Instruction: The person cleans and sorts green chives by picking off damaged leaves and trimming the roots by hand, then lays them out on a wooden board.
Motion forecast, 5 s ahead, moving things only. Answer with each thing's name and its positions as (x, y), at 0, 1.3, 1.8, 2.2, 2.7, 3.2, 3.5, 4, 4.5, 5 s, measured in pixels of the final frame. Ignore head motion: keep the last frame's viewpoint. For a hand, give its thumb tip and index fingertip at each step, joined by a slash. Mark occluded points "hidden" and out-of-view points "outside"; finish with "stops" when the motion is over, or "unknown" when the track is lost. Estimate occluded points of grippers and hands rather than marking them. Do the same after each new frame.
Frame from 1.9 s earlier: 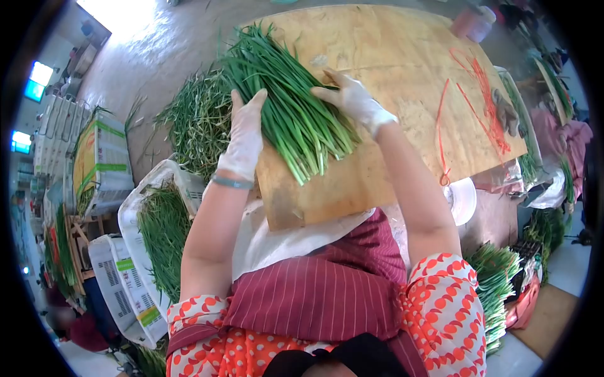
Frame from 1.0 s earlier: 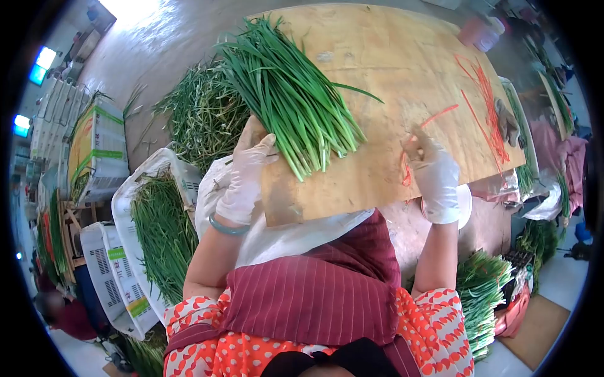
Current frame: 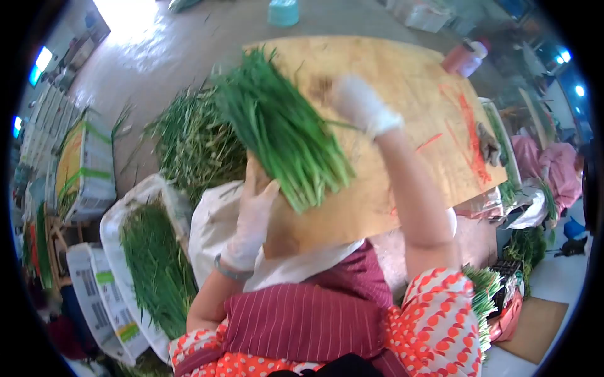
bunch of green chives: (280, 130) (220, 146) (223, 151) (252, 68) (271, 63) (382, 105) (392, 124) (418, 134) (415, 134) (425, 144)
left hand: (276, 183)/(257, 154) (254, 173)/(283, 148) (212, 148)/(226, 127) (266, 81)/(238, 49) (307, 103)/(279, 70) (377, 73)/(380, 76) (398, 112)/(408, 115) (422, 119)/(426, 122) (416, 128)/(415, 134) (414, 136)/(400, 127)
right hand: (308, 94)/(312, 87) (294, 192)/(291, 132) (292, 215)/(291, 168) (256, 175)/(292, 95) (270, 146)/(295, 88) (404, 146)/(404, 120) (418, 156)/(413, 138) (425, 156)/(437, 144) (419, 158)/(428, 146) (438, 154)/(449, 137)

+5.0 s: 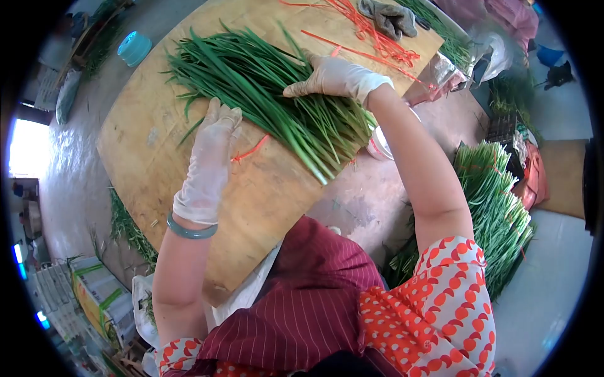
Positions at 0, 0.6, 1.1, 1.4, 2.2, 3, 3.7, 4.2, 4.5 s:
single chive stalk: hidden hidden hidden (348, 84) (368, 101) (442, 112) (160, 104) (167, 156) (81, 211)
left hand: (232, 112)/(225, 105) (311, 93)/(328, 57) unknown
right hand: (287, 96)/(306, 53) (326, 93)/(333, 61) (367, 130)/(365, 113) (378, 122)/(384, 109) (405, 123)/(408, 116) (447, 135)/(444, 125) outside (102, 254)/(93, 239) (238, 205)/(235, 201)

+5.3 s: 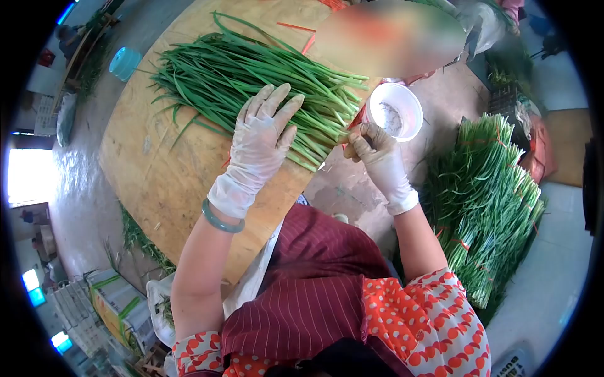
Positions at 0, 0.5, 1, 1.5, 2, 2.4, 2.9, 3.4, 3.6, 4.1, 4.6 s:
red plastic string: (298, 27) (298, 27) (298, 27) (298, 27) (322, 32) (322, 4) hidden hidden hidden hidden hidden
short chive piece: (342, 139) (404, 170) (140, 229) hidden hidden hidden hidden hidden hidden hidden hidden
left hand: (289, 127)/(302, 99) (295, 122)/(260, 74) (126, 175)/(117, 146) (112, 187)/(103, 165) (134, 242)/(121, 225) (143, 274)/(132, 262) (160, 296)/(150, 288) (234, 349)/(228, 350) (259, 357)/(259, 365) (270, 345)/(260, 356) (264, 343)/(261, 355)
right hand: (351, 135)/(347, 138) (429, 159)/(421, 156) (342, 137)/(345, 131) (345, 117)/(349, 81) (344, 31)/(343, 25) outside (242, 209)/(240, 199) (170, 273)/(173, 270) (181, 309)/(182, 307) (217, 324)/(218, 322) (210, 319)/(214, 319)

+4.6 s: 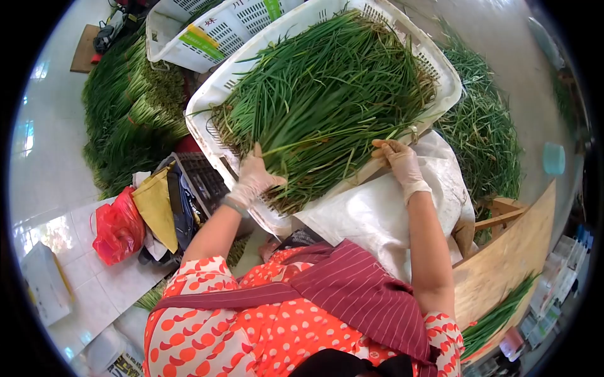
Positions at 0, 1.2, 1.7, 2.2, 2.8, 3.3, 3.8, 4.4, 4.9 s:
bunch of green chives: (302, 118) (299, 116) (317, 122) (323, 129) (334, 130) (425, 112) hidden (521, 261) (515, 255)
left hand: (286, 180)/(256, 144) (264, 143)/(267, 138) (312, 186)/(289, 143) (305, 191)/(310, 167) (311, 184)/(285, 147) (308, 188)/(289, 149) (310, 177)/(288, 135) (525, 238)/(512, 241) (533, 229)/(523, 231)
right hand: (383, 145)/(376, 143) (357, 155)/(352, 156) (307, 157)/(295, 158) (316, 165)/(309, 167) (336, 170)/(330, 170) (450, 217)/(429, 188) unknown

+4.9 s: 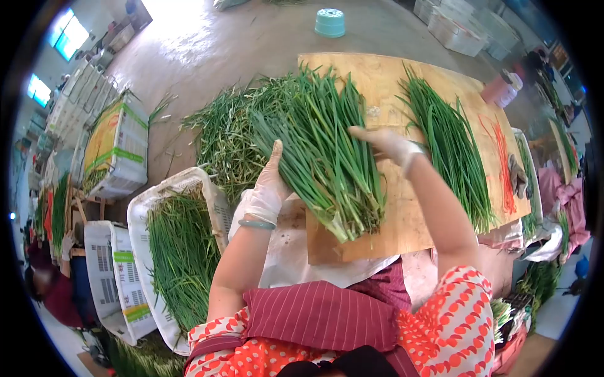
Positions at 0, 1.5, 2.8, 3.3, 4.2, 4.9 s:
bunch of green chives: (326, 151) (330, 107) (126, 110) (150, 150) (143, 174) (145, 181)
left hand: (278, 140)/(297, 141) (374, 11)/(379, 19) (49, 107)/(57, 95) (87, 160)/(92, 147) (65, 193)/(69, 181) (64, 193)/(64, 180)
right hand: (355, 132)/(361, 143) (333, 163)/(333, 103) (203, 86)/(206, 84) (219, 161)/(218, 138) (271, 159)/(267, 157) (207, 147)/(203, 157)

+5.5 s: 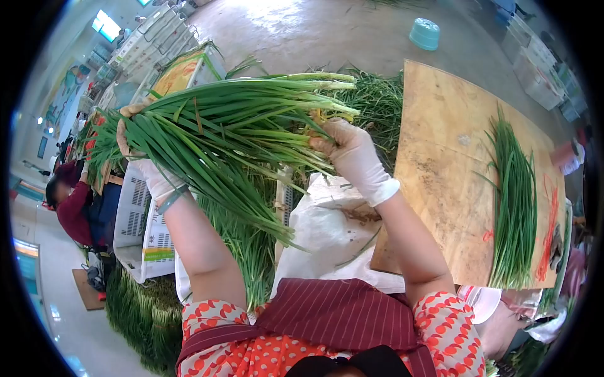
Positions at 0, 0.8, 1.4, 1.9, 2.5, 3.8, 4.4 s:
bunch of green chives: (226, 134) (215, 139) (192, 139) (196, 126) (204, 98) (223, 91) (224, 145)
left hand: (122, 124)/(129, 116) (113, 134)/(121, 121) (108, 127)/(113, 116) (105, 114)/(113, 102) (113, 79)/(136, 64) (101, 72)/(116, 49) (131, 141)/(142, 129)
right hand: (310, 143)/(312, 127) (312, 143)/(309, 134) (289, 143)/(288, 143) (270, 143)/(246, 125) (303, 208)/(298, 170) (265, 145)/(263, 124) (311, 98)/(305, 91)

